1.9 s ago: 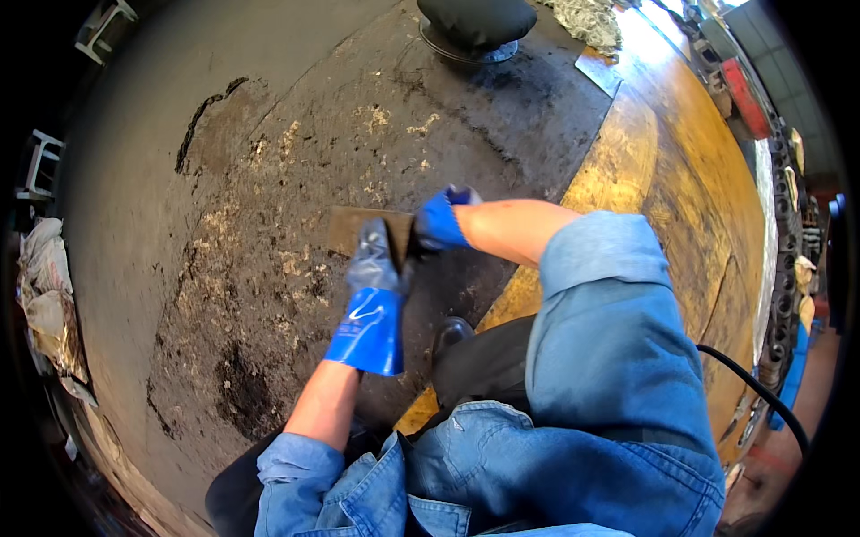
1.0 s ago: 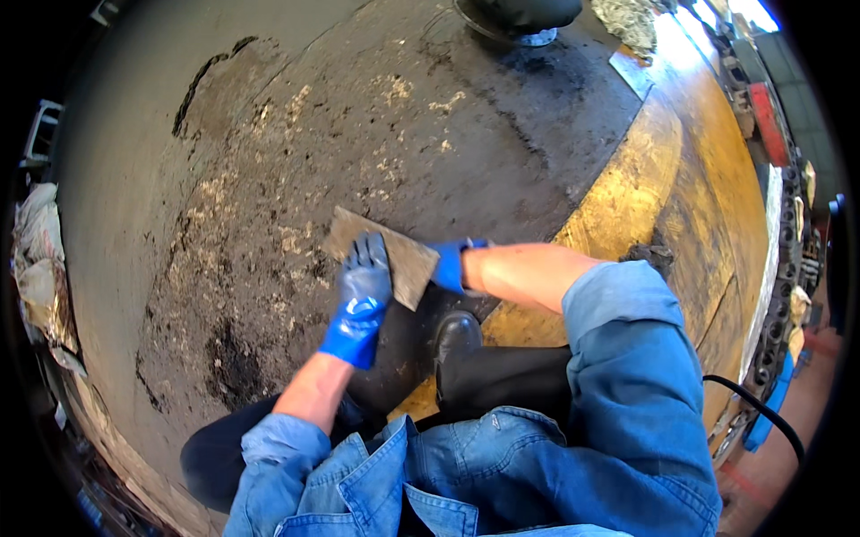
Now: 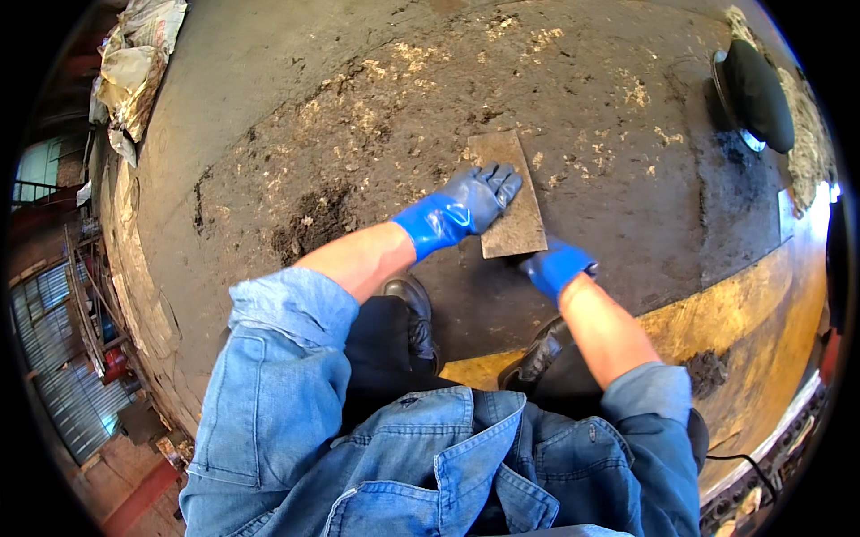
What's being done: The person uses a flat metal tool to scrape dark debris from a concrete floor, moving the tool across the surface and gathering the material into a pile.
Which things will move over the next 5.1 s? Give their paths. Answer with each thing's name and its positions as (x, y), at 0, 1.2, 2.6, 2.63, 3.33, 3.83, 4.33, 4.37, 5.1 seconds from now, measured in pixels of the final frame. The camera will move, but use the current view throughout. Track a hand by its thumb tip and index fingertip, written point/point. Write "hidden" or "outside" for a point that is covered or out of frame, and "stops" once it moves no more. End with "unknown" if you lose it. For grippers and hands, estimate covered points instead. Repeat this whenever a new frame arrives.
flat rectangular metal trowel: (507, 193) (474, 183) (469, 152) (456, 152) (464, 128) (457, 105) (484, 177) (481, 190) (477, 198)
left hand: (498, 201)/(514, 177) (463, 231)/(477, 195) (448, 187)/(457, 157) (446, 188)/(456, 158) (452, 164)/(463, 138) (442, 140)/(455, 112) (498, 215)/(495, 183) (498, 221)/(495, 190) (489, 237)/(486, 197)
right hand: (513, 233)/(504, 226) (476, 207)/(456, 199) (469, 161)/(447, 158) (471, 161)/(448, 156) (473, 149)/(456, 141) (467, 111)/(446, 108) (505, 216)/(489, 215) (506, 223)/(491, 222) (500, 217)/(485, 229)

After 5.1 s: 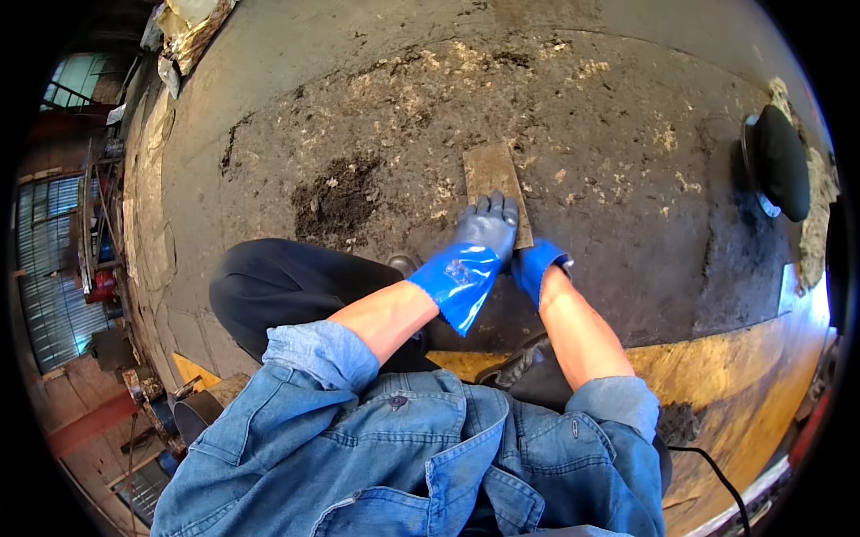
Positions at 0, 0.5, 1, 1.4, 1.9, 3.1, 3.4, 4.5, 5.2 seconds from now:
flat rectangular metal trowel: (497, 196) (481, 180) (475, 152) (470, 146) (474, 200) (437, 167) (495, 193) (539, 187) (561, 163)
left hand: (500, 234)/(506, 196) (484, 224)/(494, 182) (481, 192)/(487, 157) (477, 180)/(480, 153) (484, 237)/(486, 202) (442, 198)/(445, 169) (491, 228)/(507, 203) (503, 223)/(548, 202) (538, 207)/(572, 182)
right hand: (515, 218)/(498, 228) (498, 197)/(482, 204) (506, 192)/(492, 184) (487, 175)/(471, 181) (488, 216)/(475, 215) (448, 182)/(432, 180) (493, 217)/(474, 210) (528, 209)/(502, 198) (563, 187)/(536, 178)

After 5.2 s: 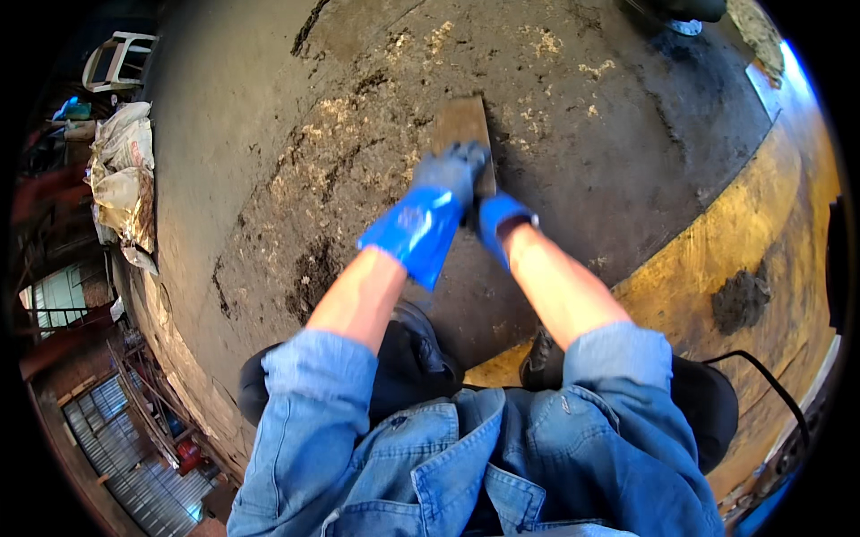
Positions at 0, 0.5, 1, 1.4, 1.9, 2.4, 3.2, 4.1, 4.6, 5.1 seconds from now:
flat rectangular metal trowel: (465, 146) (475, 111) (494, 97) (488, 94) (486, 85) (478, 58) (554, 157) (519, 160) (480, 155) (471, 141)
left hand: (469, 200)/(485, 156) (481, 150)/(493, 116) (508, 116)/(513, 103) (497, 109)/(507, 92) (496, 107)/(503, 80) (488, 78)/(496, 62) (584, 186)/(579, 156) (557, 180)/(549, 153) (522, 177)/(509, 137) (511, 156)/(494, 121)
right hand: (481, 165)/(458, 172) (483, 199)/(483, 175) (496, 154)/(507, 164) (498, 112)/(480, 138) (494, 110)/(493, 126) (486, 90)/(480, 103) (600, 207)/(605, 202) (575, 203)/(580, 194) (536, 181)/(543, 172) (547, 176)/(554, 165)

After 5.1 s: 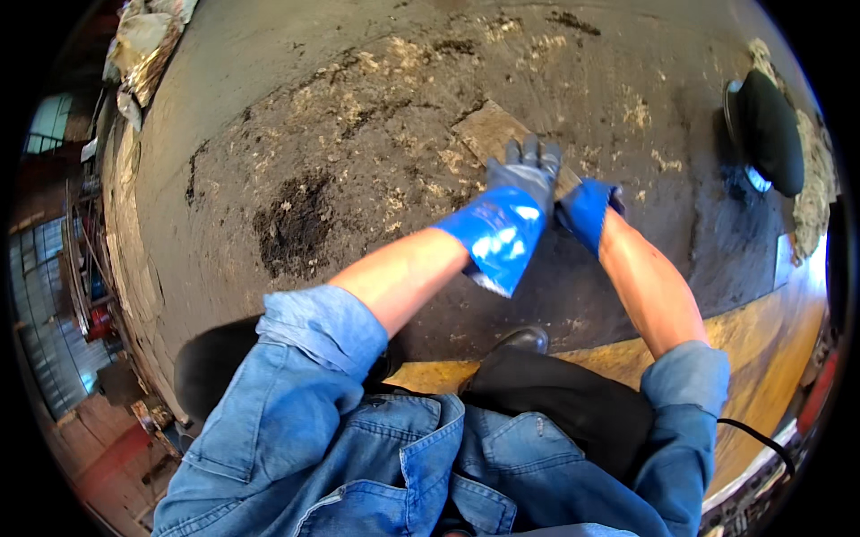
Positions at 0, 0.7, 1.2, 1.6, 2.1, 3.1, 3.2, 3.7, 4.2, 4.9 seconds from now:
flat rectangular metal trowel: (515, 154) (521, 181) (525, 237) (531, 249) (479, 251) (410, 245) (393, 242) (453, 190) (488, 210) (646, 61)
left hand: (549, 193)/(550, 152) (529, 204)/(546, 180) (607, 282)/(617, 258) (608, 280)/(624, 255) (557, 270)/(564, 239) (480, 265)/(478, 232) (465, 275)/(460, 232) (373, 222)/(390, 177) (267, 251)/(250, 240) (272, 279)/(262, 271)
right hand: (566, 222)/(575, 215) (577, 223)/(587, 215) (597, 270)/(607, 260) (602, 272)/(613, 259) (554, 257)/(567, 244) (472, 245)/(485, 229) (454, 242)/(469, 227) (479, 189)/(490, 188) (503, 233)/(519, 221) (642, 74)/(653, 78)

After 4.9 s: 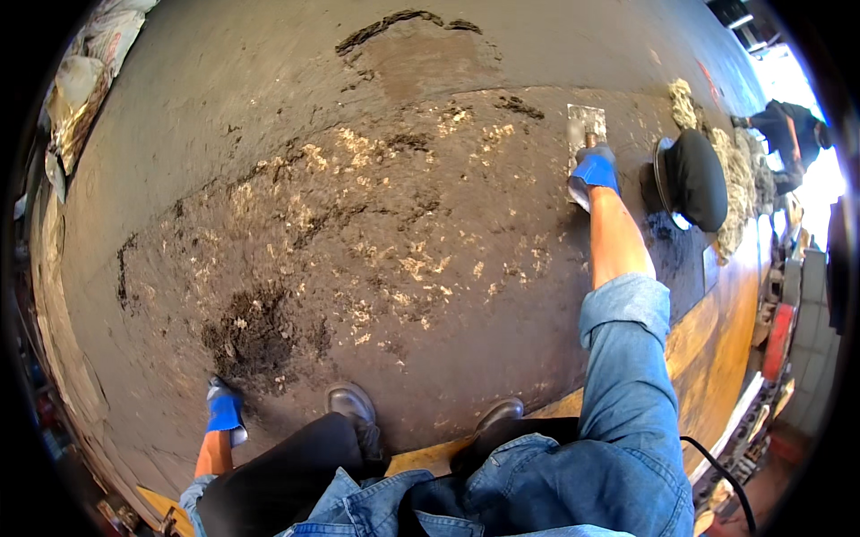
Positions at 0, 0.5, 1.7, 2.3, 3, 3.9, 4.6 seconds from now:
flat rectangular metal trowel: (586, 137) (461, 122) (300, 221) (285, 171) (308, 201) (277, 252) (313, 243)
left hand: (226, 386)/(213, 378) (236, 390)/(216, 376) (239, 390)/(219, 382) (241, 388)/(221, 379) (239, 383)/(221, 375) (242, 401)/(225, 405) (235, 389)/(218, 390)
right hand: (582, 150)/(590, 152) (474, 143)/(477, 130) (324, 244)/(332, 232) (305, 190)/(315, 174) (328, 226)/(336, 207) (284, 236)/(287, 240) (328, 241)/(326, 223)

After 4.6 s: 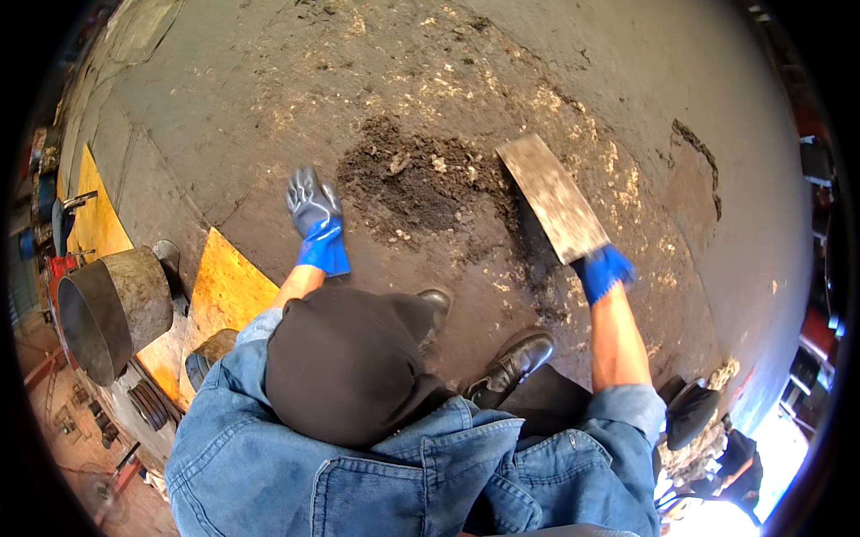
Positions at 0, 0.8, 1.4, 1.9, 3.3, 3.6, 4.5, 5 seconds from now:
flat rectangular metal trowel: (552, 197) (552, 180) (541, 175) (535, 171) (535, 175) (531, 170) (536, 161) (515, 175)
left hand: (326, 184)/(309, 167) (325, 185)/(308, 166) (323, 187)/(307, 168) (326, 185)/(309, 167) (326, 191)/(308, 172) (325, 189)/(307, 170) (329, 191)/(311, 172) (357, 153)/(337, 122)
right hand: (569, 215)/(573, 200) (568, 192)/(571, 179) (561, 192)/(564, 180) (565, 188)/(568, 177) (554, 179)/(557, 170) (556, 179)/(559, 172) (557, 161)/(560, 156) (546, 196)/(545, 191)

